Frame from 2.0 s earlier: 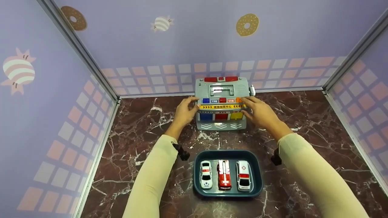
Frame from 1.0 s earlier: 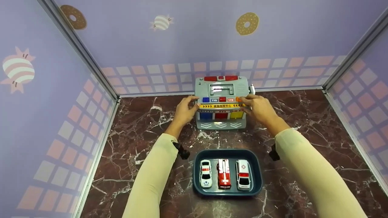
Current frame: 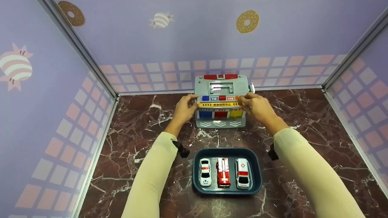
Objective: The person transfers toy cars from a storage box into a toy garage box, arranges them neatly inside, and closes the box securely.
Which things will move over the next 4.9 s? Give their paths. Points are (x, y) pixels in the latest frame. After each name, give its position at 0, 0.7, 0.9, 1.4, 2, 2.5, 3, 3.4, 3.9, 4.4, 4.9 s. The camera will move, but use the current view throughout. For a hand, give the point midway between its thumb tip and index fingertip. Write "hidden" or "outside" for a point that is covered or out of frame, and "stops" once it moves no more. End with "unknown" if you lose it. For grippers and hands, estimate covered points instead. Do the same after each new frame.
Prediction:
right hand: (237, 100) (237, 100) (237, 100) (237, 99) (237, 102) (239, 111) (243, 120) (242, 130) (241, 143) (239, 156) (238, 167)

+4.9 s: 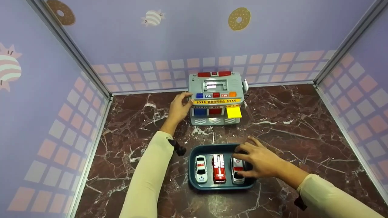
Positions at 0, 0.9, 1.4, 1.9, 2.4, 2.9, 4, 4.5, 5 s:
white toy ambulance: (238, 168) (238, 168) (238, 168) (238, 168) (239, 162) (239, 155) (248, 135) (251, 132) (251, 130)
right hand: (233, 163) (232, 169) (231, 169) (231, 169) (231, 163) (232, 155) (240, 136) (243, 132) (244, 130)

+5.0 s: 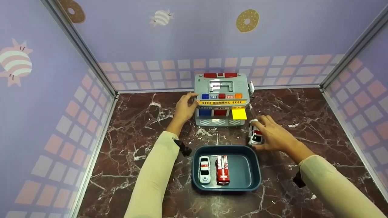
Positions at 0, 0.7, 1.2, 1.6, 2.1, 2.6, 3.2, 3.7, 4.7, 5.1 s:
white toy ambulance: (256, 133) (247, 132) (243, 133) (239, 132) (238, 131) stops
right hand: (249, 132) (240, 132) (235, 132) stops

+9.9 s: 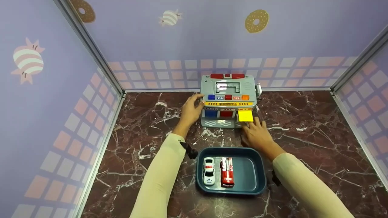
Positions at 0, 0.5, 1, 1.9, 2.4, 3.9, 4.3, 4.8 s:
right hand: (241, 127) (240, 125) (240, 124) (240, 127) (240, 128) (252, 125) (253, 120) (248, 115)

